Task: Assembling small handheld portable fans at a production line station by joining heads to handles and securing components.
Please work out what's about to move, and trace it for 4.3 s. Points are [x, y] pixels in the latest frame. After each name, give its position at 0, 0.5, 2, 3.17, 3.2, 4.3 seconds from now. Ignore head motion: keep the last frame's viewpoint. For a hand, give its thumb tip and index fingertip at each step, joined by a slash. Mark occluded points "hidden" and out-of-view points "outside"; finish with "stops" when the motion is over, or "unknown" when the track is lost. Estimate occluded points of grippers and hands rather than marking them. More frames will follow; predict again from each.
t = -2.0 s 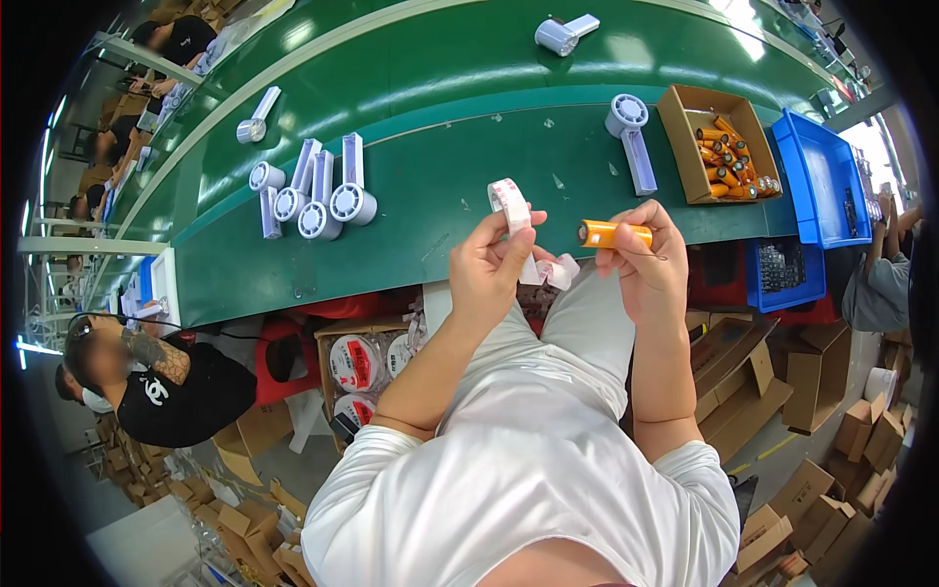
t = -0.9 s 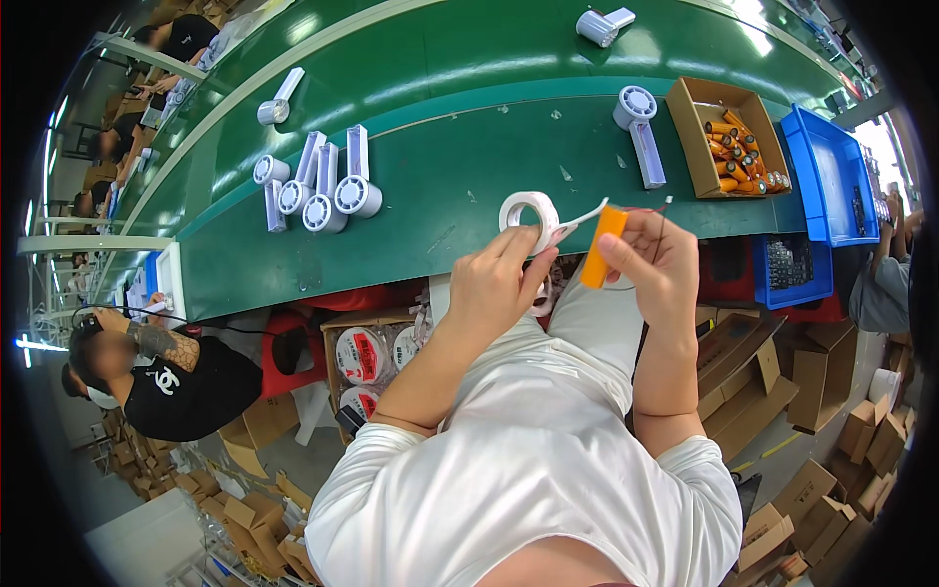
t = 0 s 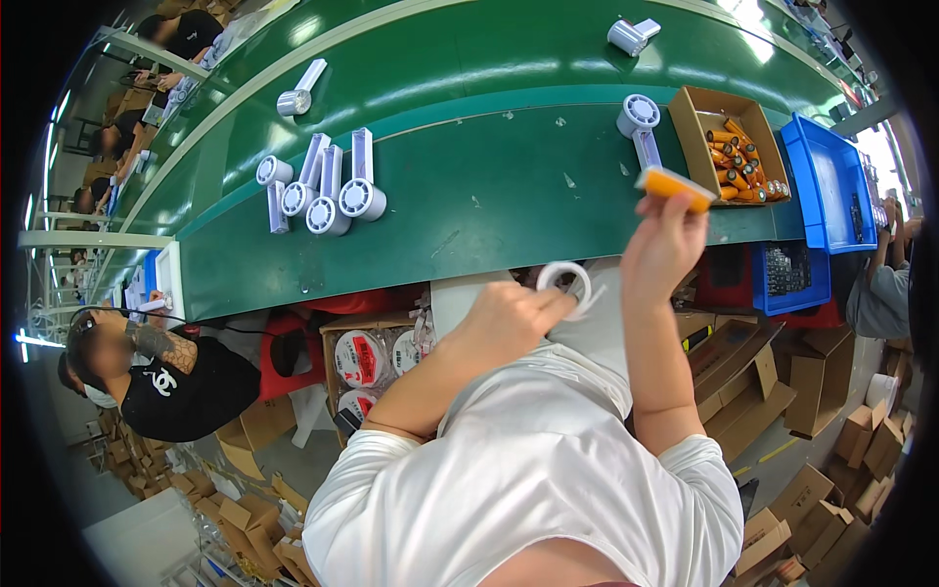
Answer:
small nearly empty tape roll: [563, 289] [534, 283] hidden hidden hidden hidden
orange battery with wire: [676, 189] [604, 187] [613, 188] [563, 193] [561, 197] [477, 64]
lavender handheld fan body: [361, 185] [361, 185] [533, 160] [518, 172] [518, 173] [473, 85]
left hand: [544, 314]/[559, 300] [532, 307]/[527, 281] [536, 181]/[533, 166] [532, 143]/[534, 143] [532, 142]/[534, 143] [502, 118]/[467, 86]
right hand: [677, 195]/[672, 186] [608, 185]/[611, 173] [621, 183]/[619, 171] [561, 197]/[568, 167] [557, 201]/[562, 171] [582, 188]/[585, 187]

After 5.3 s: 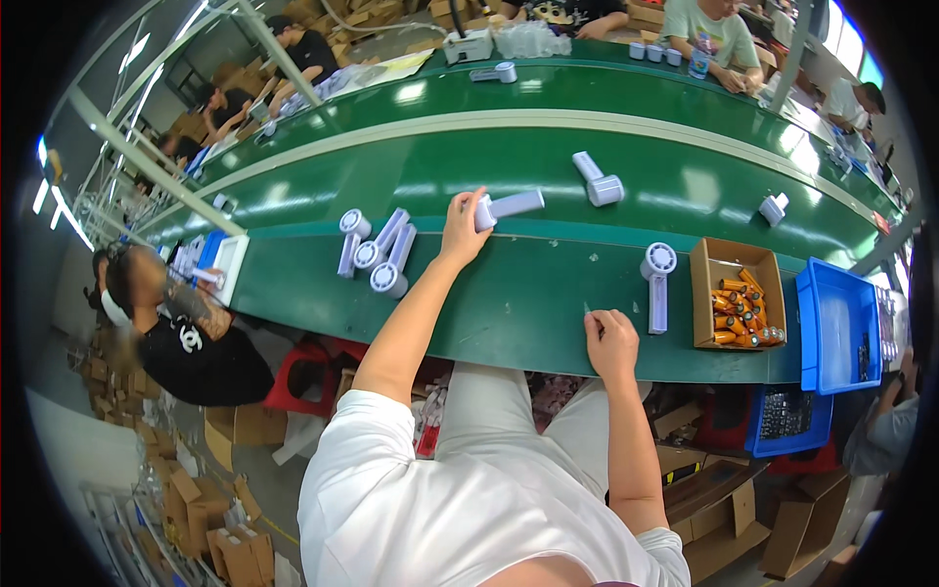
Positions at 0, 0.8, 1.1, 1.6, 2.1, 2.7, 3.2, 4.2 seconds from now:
lavender handheld fan body: [497, 208] [438, 266] stops
large white foam tape roll: hidden hidden hidden hidden [370, 421] [524, 405] [519, 434] [494, 452]
large white foam tape roll: hidden hidden hidden hidden [373, 423] [523, 412] [516, 440] [491, 458]
clear plastic wrapper with red label: hidden hidden hidden hidden [368, 418] [518, 405] [517, 433] [493, 452]
left hand: [493, 230]/[482, 192] [354, 369]/[342, 365] [410, 428]/[410, 430] [387, 431]/[394, 431] [351, 450]/[351, 444] [463, 429]/[444, 373] [511, 428]/[514, 415] [504, 425]/[501, 430]
right hand: [592, 317]/[595, 318] [605, 310]/[612, 310] [616, 310]/[624, 310] [625, 311]/[635, 311] [578, 338]/[582, 334] [521, 413]/[526, 405] [537, 438]/[541, 426] [517, 444]/[524, 452]

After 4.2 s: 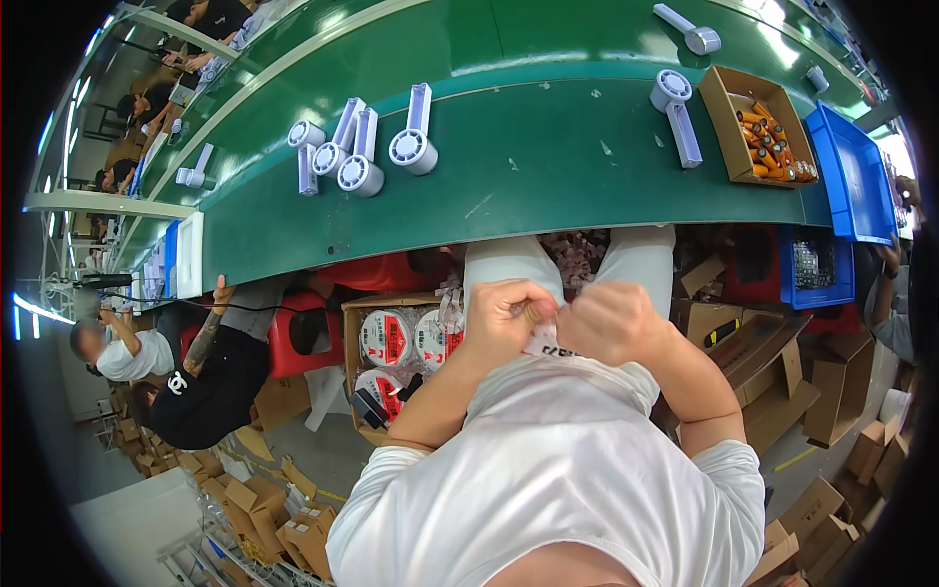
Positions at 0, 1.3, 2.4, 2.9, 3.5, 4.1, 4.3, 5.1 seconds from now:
large white foam tape roll: [549, 339] [555, 343] [546, 339] [592, 315] [704, 260] [539, 281] [523, 286] [622, 264]
large white foam tape roll: [547, 348] [553, 352] [544, 352] [590, 333] [696, 277] [511, 298] [494, 307] [408, 355]
clear plastic wrapper with red label: [547, 339] [552, 345] [522, 328] [509, 308] [445, 266] [440, 310] stops
left hand: [552, 301]/[549, 309] [560, 322]/[558, 320] [496, 284]/[495, 292] [478, 255]/[478, 263] [423, 274]/[416, 271] [524, 336]/[486, 277] [515, 338]/[481, 283] [411, 341]/[397, 325]
right hand: [574, 321]/[587, 330] [571, 332]/[586, 337] [571, 365]/[567, 314] [631, 354]/[650, 308] [758, 310]/[767, 273] [541, 348]/[559, 329] [527, 376]/[538, 317] [674, 321]/[660, 275]

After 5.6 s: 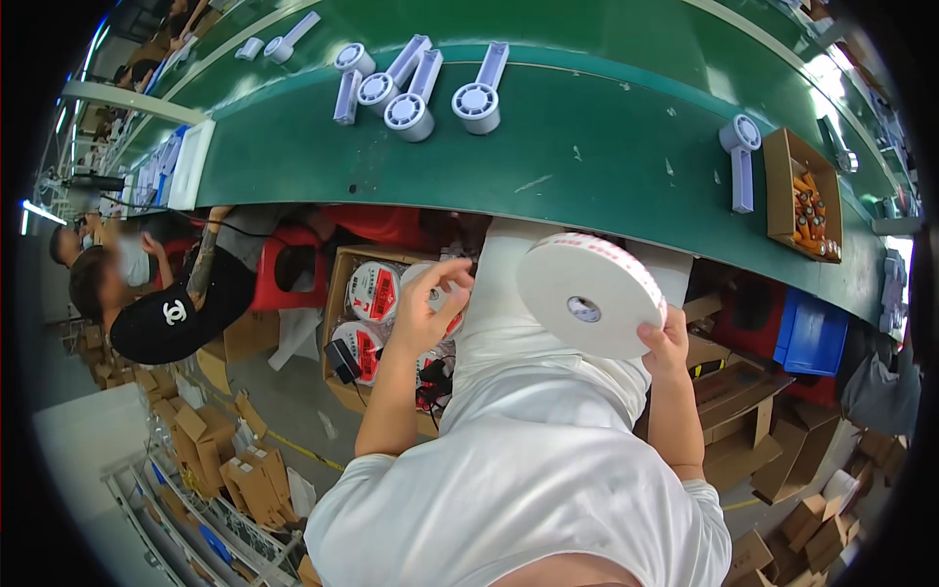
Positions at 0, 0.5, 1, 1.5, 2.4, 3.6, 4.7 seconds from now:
large white foam tape roll: [590, 296] [566, 316] [580, 367] [579, 368] [583, 349] [583, 335] [637, 82]
left hand: [471, 299]/[462, 261] [544, 305]/[536, 253] [569, 383]/[579, 354] [575, 376]/[582, 349] [584, 338]/[620, 318] [561, 325]/[547, 224] [662, 126]/[618, 60]
right hand: [637, 332]/[625, 312] [586, 346]/[594, 313] [611, 361]/[620, 355] [610, 364]/[617, 346] [635, 320]/[655, 344] [653, 376]/[672, 359] [805, 185]/[806, 187]

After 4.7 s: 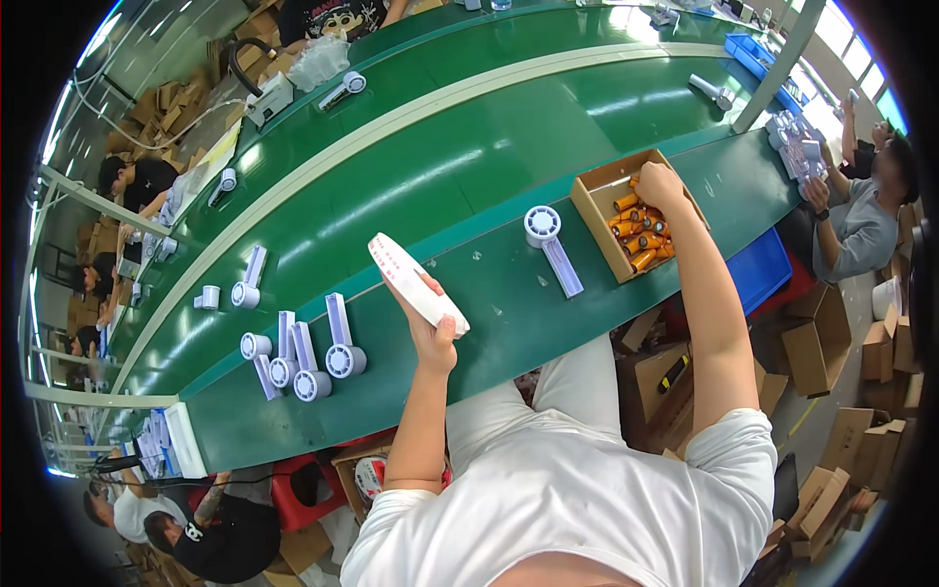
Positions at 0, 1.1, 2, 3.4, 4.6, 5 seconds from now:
lavender handheld fan body: [549, 241] [549, 241] [549, 241] [549, 241] [553, 246] [538, 274]
large white foam tape roll: [418, 285] [400, 312] [435, 342] [447, 418] [455, 418] [455, 418]
orange battery with wire: hidden [483, 328] [518, 296] [599, 300] [578, 312] [570, 333]
left hand: [449, 315]/[400, 267] [474, 349]/[402, 294] [506, 382]/[451, 312] [478, 430]/[456, 398] [544, 257]/[544, 251] [532, 299]/[529, 288]
right hand: [641, 179]/[644, 178] [474, 341]/[482, 304] [508, 310]/[534, 274] [600, 306]/[607, 282] [578, 318]/[575, 300] [569, 335]/[562, 315]

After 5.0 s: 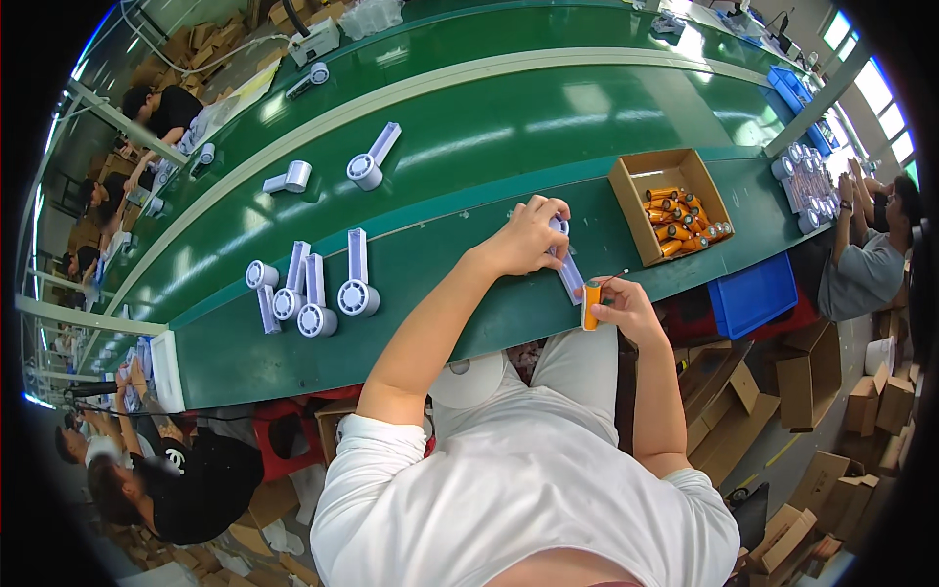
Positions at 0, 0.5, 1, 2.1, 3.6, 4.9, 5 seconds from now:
lavender handheld fan body: [562, 249] [562, 256] [570, 256] [619, 112] stops
lavender handheld fan body: [370, 161] [370, 161] [370, 161] [370, 161] [557, 220] [546, 226] [546, 226]
lavender handheld fan body: [291, 178] [291, 178] [291, 178] [291, 178] [461, 243] [443, 245] [443, 245]
large white foam tape roll: [465, 374] [465, 374] [465, 374] [465, 374] [465, 374] [464, 389] [481, 407]
orange battery with wire: [591, 307] [591, 286] [565, 275] hidden hidden hidden hidden
left hand: [558, 267]/[558, 256] [557, 233]/[560, 219] [556, 235]/[558, 223] [489, 184]/[487, 179] [428, 254]/[454, 247] [479, 425]/[461, 375] [482, 444]/[470, 385]
right hand: [590, 308]/[585, 288] [586, 290]/[593, 259] [564, 285]/[563, 259] [485, 153]/[464, 117] [564, 254]/[574, 236] [687, 165]/[682, 157] [694, 176]/[680, 166]

